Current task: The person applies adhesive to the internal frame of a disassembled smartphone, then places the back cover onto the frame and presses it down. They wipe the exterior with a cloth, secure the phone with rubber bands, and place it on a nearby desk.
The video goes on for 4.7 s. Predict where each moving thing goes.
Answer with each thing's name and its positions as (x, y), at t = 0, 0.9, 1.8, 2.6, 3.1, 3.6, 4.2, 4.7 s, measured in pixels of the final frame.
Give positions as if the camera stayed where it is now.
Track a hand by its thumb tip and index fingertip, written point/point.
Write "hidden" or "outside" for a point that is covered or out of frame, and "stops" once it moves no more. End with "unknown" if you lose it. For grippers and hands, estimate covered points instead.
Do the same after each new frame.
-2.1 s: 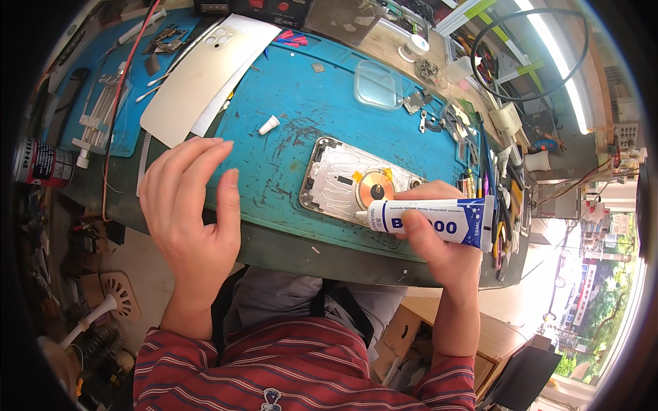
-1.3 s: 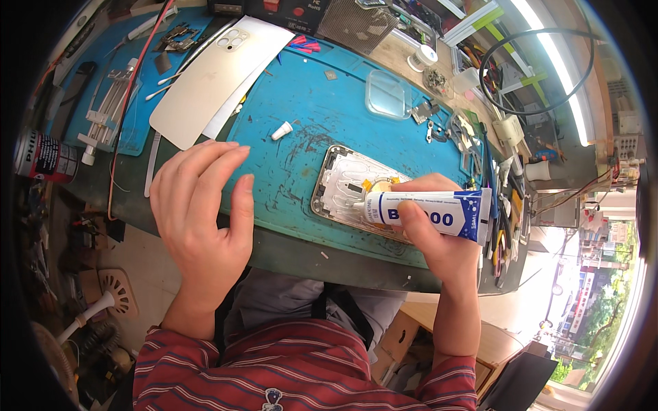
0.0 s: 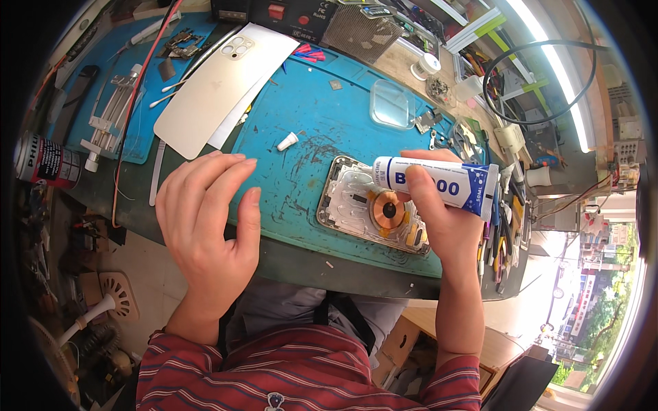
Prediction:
white and blue glue tube: (434, 182) (483, 185) (523, 288) (446, 279) (450, 280) (451, 280) (453, 282) (474, 280)
right hand: (406, 169)/(405, 156) (516, 180)/(474, 156) (531, 297)/(532, 271) (421, 280)/(433, 252) (428, 281)/(434, 255) (432, 280)/(436, 257) (435, 280)/(438, 258) (483, 287)/(472, 253)

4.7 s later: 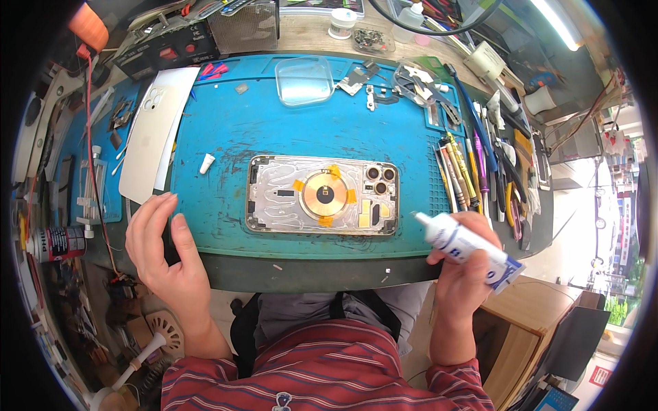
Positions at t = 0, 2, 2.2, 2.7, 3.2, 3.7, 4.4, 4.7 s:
white and blue glue tube: (470, 250) (504, 231) (535, 227) (603, 292) (583, 283) (561, 244) (260, 348) (100, 328)
left hand: (172, 218)/(172, 199) (173, 215)/(171, 196) (172, 215)/(170, 197) (173, 216)/(167, 194) (165, 223)/(161, 201) (171, 233)/(163, 209) (285, 382)/(281, 322) (93, 343)/(90, 303)
right hand: (481, 259)/(462, 215) (526, 235)/(495, 211) (546, 227)/(538, 206) (593, 294)/(597, 278) (577, 280)/(582, 270) (565, 243)/(564, 223) (286, 348)/(246, 323) (236, 377)/(220, 358)

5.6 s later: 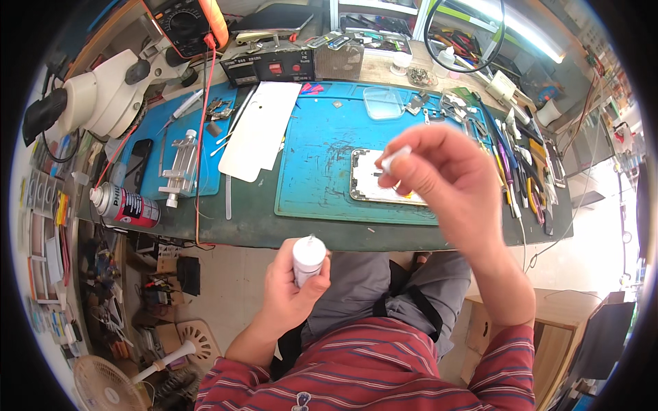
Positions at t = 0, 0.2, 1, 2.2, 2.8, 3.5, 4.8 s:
white and blue glue tube: (307, 262) (327, 252) (339, 259) (357, 268) (387, 291) (522, 106) hidden
small white glue cap: (395, 159) (376, 196) (369, 219) (401, 268) (423, 294) hidden hidden
pale gold phone back cover: (257, 132) (257, 132) (257, 132) (257, 132) (257, 132) (257, 132) (235, 116)
left hand: (325, 280)/(322, 248) (334, 271)/(341, 245) (349, 278)/(343, 252) (373, 287)/(363, 254) (400, 311)/(393, 277) (371, 169)/(346, 97) (229, 153)/(203, 108)
right hand: (394, 160)/(387, 148) (377, 196)/(368, 185) (368, 218)/(361, 204) (396, 285)/(406, 260) (421, 293)/(429, 291) (541, 127)/(533, 129) (515, 35)/(516, 31)

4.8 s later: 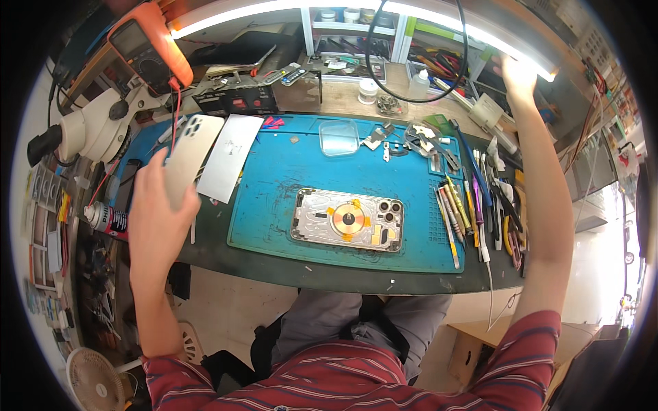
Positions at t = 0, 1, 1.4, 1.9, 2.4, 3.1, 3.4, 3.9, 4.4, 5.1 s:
pale gold phone back cover: (188, 159) (322, 319) (331, 355) (317, 356) (323, 331) (239, 221) (244, 219) (343, 221) stops
left hand: (183, 195)/(161, 153) (294, 337)/(311, 306) (294, 350)/(314, 342) (284, 350)/(302, 347) (291, 347)/(305, 323) (236, 272)/(173, 216) (239, 272)/(185, 213) (303, 255)/(313, 177) (302, 261)/(316, 192) (304, 260)/(318, 187)
right hand: (497, 49)/(499, 44) (366, 350)/(357, 309) (399, 321)/(384, 302) (534, 280)/(536, 259) (357, 365)/(360, 329) (337, 274)/(344, 235) (340, 270)/(345, 229) (388, 261)/(404, 204) (386, 257)/(393, 202) (388, 259)/(395, 200)

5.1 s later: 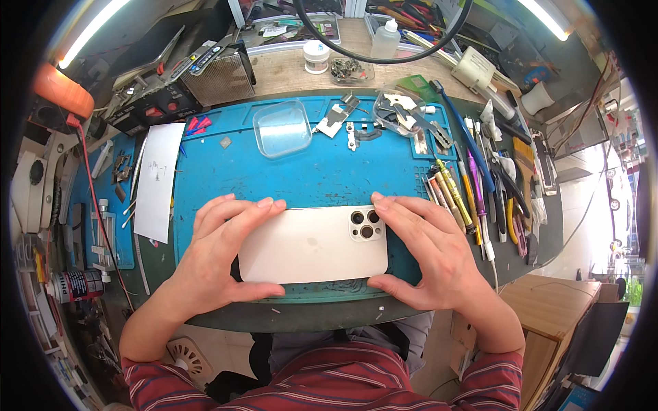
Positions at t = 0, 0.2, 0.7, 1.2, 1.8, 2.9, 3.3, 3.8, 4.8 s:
left hand: (277, 288)/(272, 202) (276, 289)/(273, 202) (277, 296)/(276, 205) (277, 295)/(281, 211) (279, 299)/(282, 222) (279, 305)/(281, 234) (281, 305)/(283, 235) (282, 309)/(283, 237) (262, 314)/(266, 264)
right hand: (378, 276)/(381, 205) (379, 276)/(382, 204) (380, 277)/(385, 203) (381, 276)/(387, 207) (386, 291)/(383, 244) (383, 293)/(380, 244) (378, 303)/(378, 249) (384, 296)/(383, 244) (389, 290)/(396, 241)

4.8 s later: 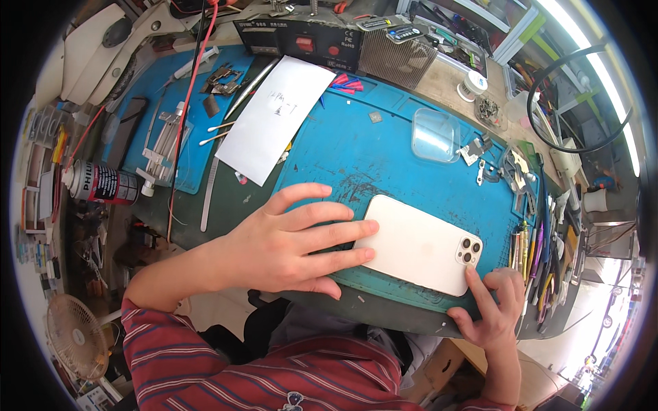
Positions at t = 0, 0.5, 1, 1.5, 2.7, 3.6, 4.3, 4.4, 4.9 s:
pale gold phone back cover: (417, 245) (421, 246) (423, 245) (419, 240) (404, 235) (417, 237) (406, 240) stops
small crumpled white cloth: (561, 204) (561, 204) (561, 204) (560, 199) (383, 189) (374, 264) (394, 306) (367, 302) (392, 274)
left hand: (339, 297)/(367, 250) (370, 321)/(381, 258) (409, 331)/(424, 261) (396, 329)/(426, 257) (408, 325)/(432, 268) (416, 326)/(425, 269) (393, 285)/(400, 265) (369, 279)/(386, 257) (116, 164)/(75, 152)
right hand: (446, 309)/(470, 271) (443, 312)/(467, 272) (438, 308)/(466, 269) (559, 214)/(560, 212) (403, 205)/(392, 195) (402, 254)/(395, 251) (415, 289)/(414, 280) (395, 289)/(388, 284) (410, 275)/(406, 251)

